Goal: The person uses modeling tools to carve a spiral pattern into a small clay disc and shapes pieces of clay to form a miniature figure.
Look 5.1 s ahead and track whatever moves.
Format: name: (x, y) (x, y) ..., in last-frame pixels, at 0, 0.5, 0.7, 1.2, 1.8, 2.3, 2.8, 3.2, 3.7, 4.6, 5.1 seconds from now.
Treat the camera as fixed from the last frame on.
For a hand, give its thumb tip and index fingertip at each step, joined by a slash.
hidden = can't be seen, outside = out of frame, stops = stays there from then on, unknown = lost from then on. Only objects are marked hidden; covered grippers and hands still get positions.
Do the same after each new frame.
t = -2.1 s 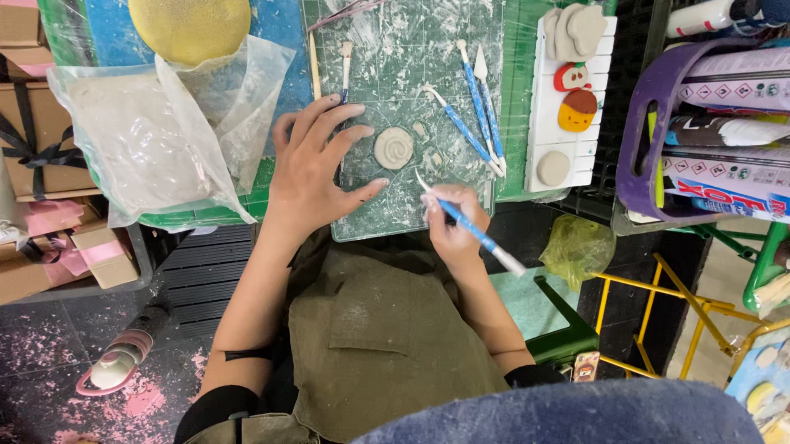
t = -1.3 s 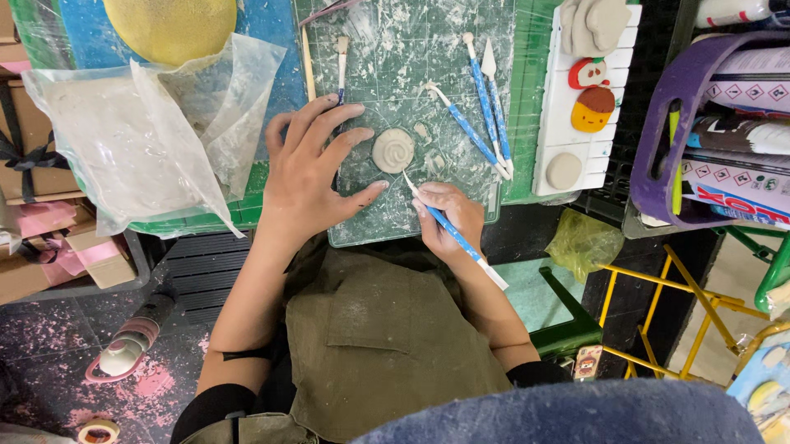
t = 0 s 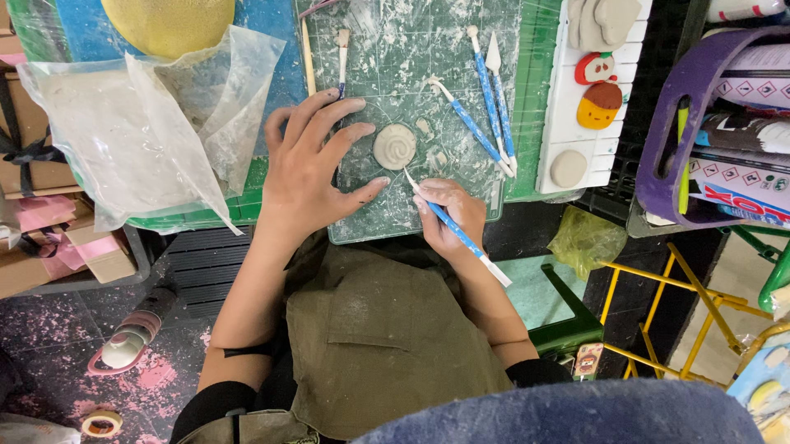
blue modeling tool with curved white tip: (456, 229) (459, 230) (478, 228) (456, 240) (439, 241) (438, 240) (440, 238) (443, 237) (457, 236) (410, 245) (298, 193)
left hand: (380, 180)/(367, 131) (380, 180)/(367, 132) (380, 184)/(368, 134) (378, 184)/(364, 137) (368, 173)/(364, 133) (368, 173)/(365, 134) (367, 173)/(366, 134) (368, 172)/(366, 133) (365, 170)/(363, 133) (409, 246)/(393, 207) (321, 184)/(305, 179)
right hand: (416, 196)/(427, 193) (420, 198)/(427, 197) (437, 196)/(447, 192) (419, 206)/(422, 206) (403, 202)/(412, 198) (404, 203)/(409, 198) (406, 202)/(410, 198) (407, 201)/(411, 198) (418, 204)/(424, 201) (385, 200)/(387, 195) (488, 178)/(492, 168)

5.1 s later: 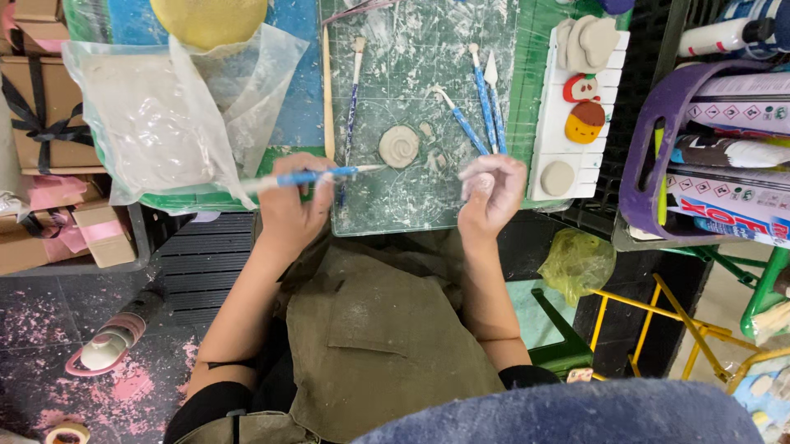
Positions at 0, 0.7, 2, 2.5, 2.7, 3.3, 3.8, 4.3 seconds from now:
blue modeling tool with curved white tip: (309, 176) (330, 213) (331, 215) (333, 216) (333, 215) (332, 215) (332, 214) (299, 222)
left hand: (330, 170)/(316, 164) (349, 199)/(347, 190) (350, 196)/(348, 191) (350, 195)/(349, 188) (350, 194)/(349, 189) (350, 195)/(347, 189) (349, 192)/(349, 186) (320, 199)/(313, 196)
right hand: (484, 170)/(488, 162) (465, 177)/(459, 168) (458, 176)/(455, 168) stops

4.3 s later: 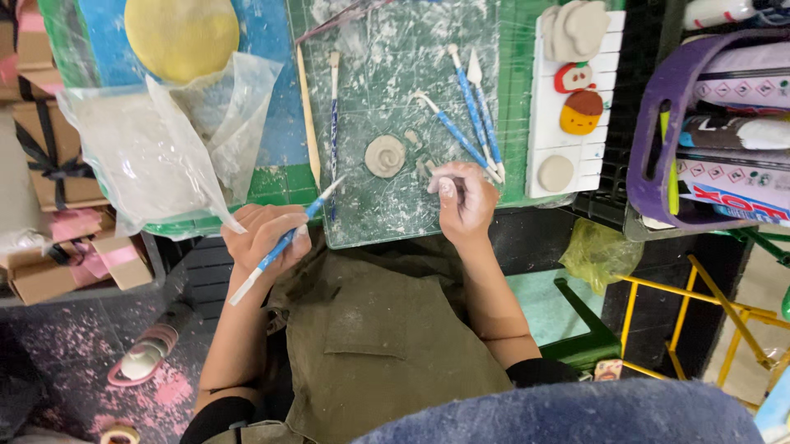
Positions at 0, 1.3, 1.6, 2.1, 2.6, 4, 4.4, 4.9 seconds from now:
blue modeling tool with curved white tip: (285, 242) (308, 215) (308, 215) (302, 219) (304, 217) (288, 168) stops
left hand: (305, 217)/(298, 214) (332, 200)/(324, 192) (331, 197)/(322, 191) (324, 200)/(316, 196) (328, 198)/(319, 193) (309, 159)/(309, 155) stops

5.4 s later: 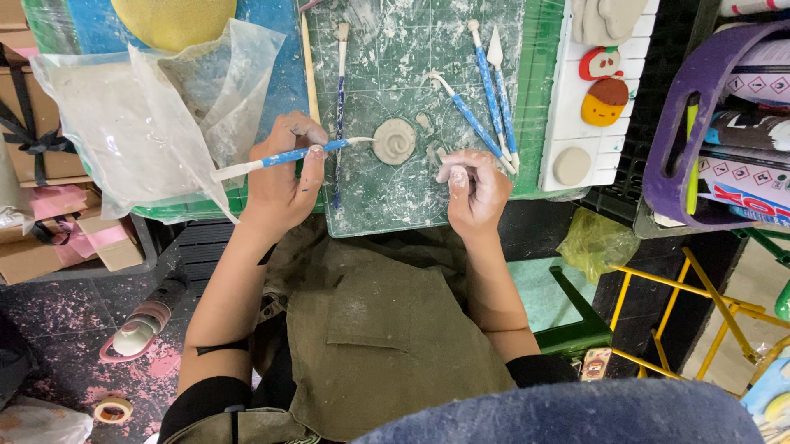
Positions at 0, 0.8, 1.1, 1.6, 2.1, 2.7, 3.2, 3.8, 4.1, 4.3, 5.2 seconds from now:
blue modeling tool with curved white tip: (294, 154) (265, 166) (272, 157) (319, 152) (324, 130) (327, 103) (337, 107) (427, 143) (530, 153) (503, 178) (490, 168)
left hand: (317, 143)/(314, 138) (276, 152)/(276, 144) (286, 142)/(285, 134) (323, 156)/(326, 130) (314, 130)/(328, 101) (335, 134)/(328, 97) (340, 136)/(333, 101) (400, 177)/(387, 135) (385, 179)/(364, 123) (389, 174)/(371, 104) (392, 176)/(377, 110)
right hand: (455, 165)/(450, 161) (457, 165)/(450, 162) (453, 165)/(447, 161) (468, 154)/(461, 152) (483, 141)/(476, 143) (467, 140)/(466, 137) (459, 147)/(462, 140) (440, 138)/(470, 105) (497, 140)/(487, 132) (472, 159)/(471, 160) (450, 159)/(456, 157)

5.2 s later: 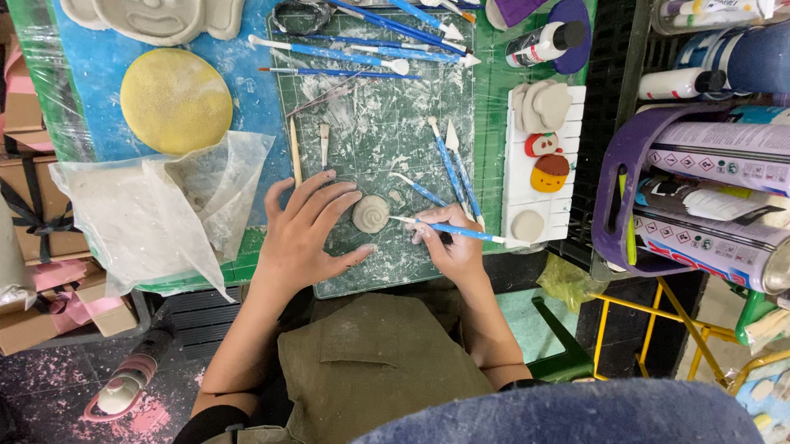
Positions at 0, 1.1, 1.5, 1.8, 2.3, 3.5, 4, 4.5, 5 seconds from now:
blue modeling tool with curved white tip: (457, 231) (456, 255) (451, 261) (450, 260) (446, 274) (434, 284) (424, 290) (417, 296) (415, 297)
left hand: (370, 245)/(355, 195) (371, 242)/(356, 196) (370, 242)/(355, 196) (371, 243)/(357, 194) (372, 245)/(355, 195) (370, 243)/(356, 194) (369, 245)/(357, 194) (354, 243)/(354, 194) (354, 243)/(355, 192)
right hand: (421, 222)/(427, 221) (415, 239)/(427, 242) (407, 239)/(421, 242) (408, 239)/(423, 240) (407, 247)/(421, 251) (394, 255)/(407, 253) (385, 258)/(401, 254) (379, 261)/(392, 256) (375, 260)/(390, 253)

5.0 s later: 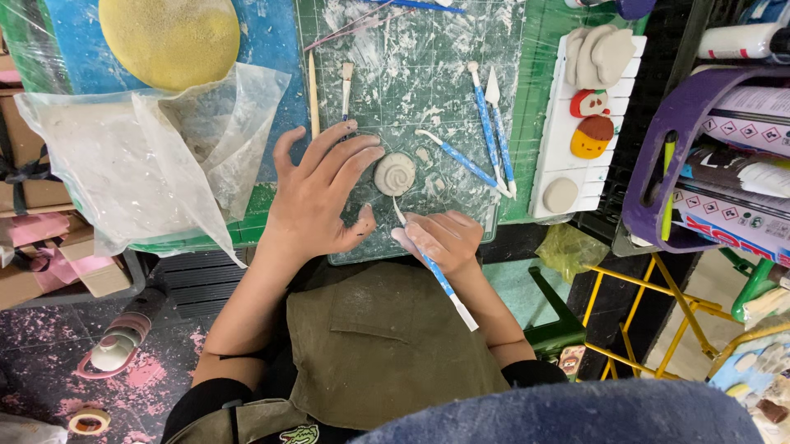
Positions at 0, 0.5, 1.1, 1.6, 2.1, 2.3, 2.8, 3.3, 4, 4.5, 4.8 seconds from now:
blue modeling tool with curved white tip: (433, 266) (440, 266) (496, 179) (496, 177) (497, 166) (499, 155) (494, 147) (492, 144) (496, 131) (490, 133) (508, 130)
right hand: (389, 226)/(411, 219) (398, 231)/(418, 226) (455, 171)/(457, 166) (453, 170)/(454, 166) (461, 159)/(462, 155) (451, 151)/(449, 153) (445, 148)/(445, 150) (444, 146)/(442, 148) (447, 138)/(446, 142) (442, 141)/(441, 144) (458, 134)/(457, 137)

